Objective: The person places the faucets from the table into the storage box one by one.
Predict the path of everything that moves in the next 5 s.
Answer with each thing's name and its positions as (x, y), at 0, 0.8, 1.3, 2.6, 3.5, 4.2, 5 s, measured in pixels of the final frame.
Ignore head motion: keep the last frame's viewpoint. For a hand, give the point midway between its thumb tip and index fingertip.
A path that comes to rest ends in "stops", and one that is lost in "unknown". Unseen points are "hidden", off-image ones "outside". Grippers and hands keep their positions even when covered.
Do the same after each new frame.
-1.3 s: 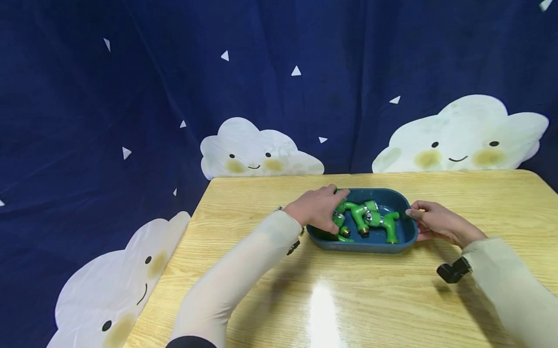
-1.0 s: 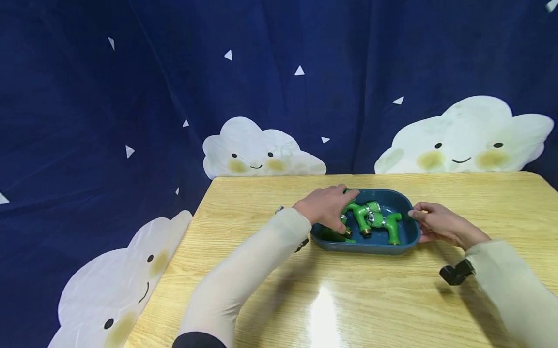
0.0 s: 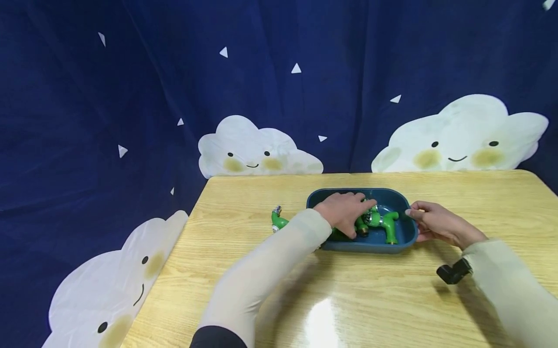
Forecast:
green faucet: hidden (366, 212) (368, 209) (348, 216) stops
left hand: (369, 218) (369, 219) (368, 219) (346, 196) (283, 197) (283, 216) (282, 224)

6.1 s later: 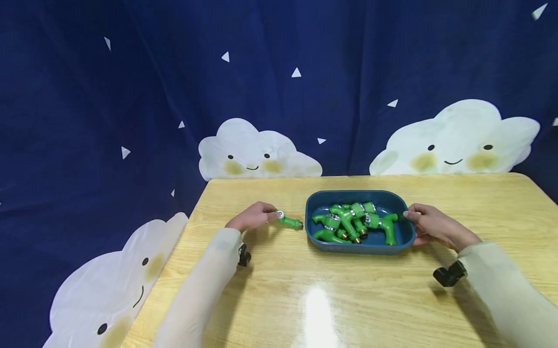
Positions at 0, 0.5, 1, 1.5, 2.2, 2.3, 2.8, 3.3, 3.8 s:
green faucet: (283, 219) (281, 212) stops

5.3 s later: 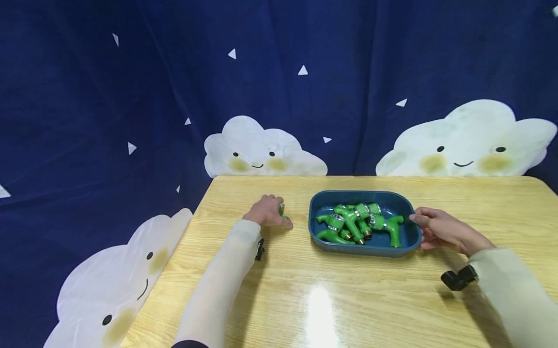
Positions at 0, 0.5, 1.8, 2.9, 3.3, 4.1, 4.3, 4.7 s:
green faucet: (282, 209) (286, 199) (364, 213) (390, 226) stops
left hand: (290, 213) (297, 198) (376, 215) (399, 229) (402, 233) stops

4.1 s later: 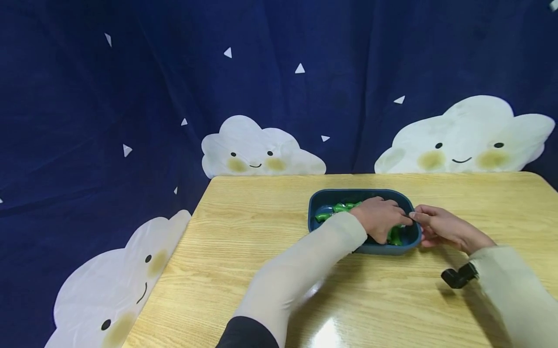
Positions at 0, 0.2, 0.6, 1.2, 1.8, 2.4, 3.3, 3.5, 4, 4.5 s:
dark blue plastic storage box: (364, 221) (364, 221) (364, 221) (364, 221) (364, 221) (364, 221) (363, 222) (363, 221) (362, 214) (362, 209)
left hand: (403, 232) (402, 232) (400, 231) (367, 198) (313, 213) (299, 227) (296, 232) stops
right hand: (414, 218) (413, 218) (413, 218) (411, 220) (411, 221) (411, 223) (410, 221) (409, 220) (406, 212) (405, 206)

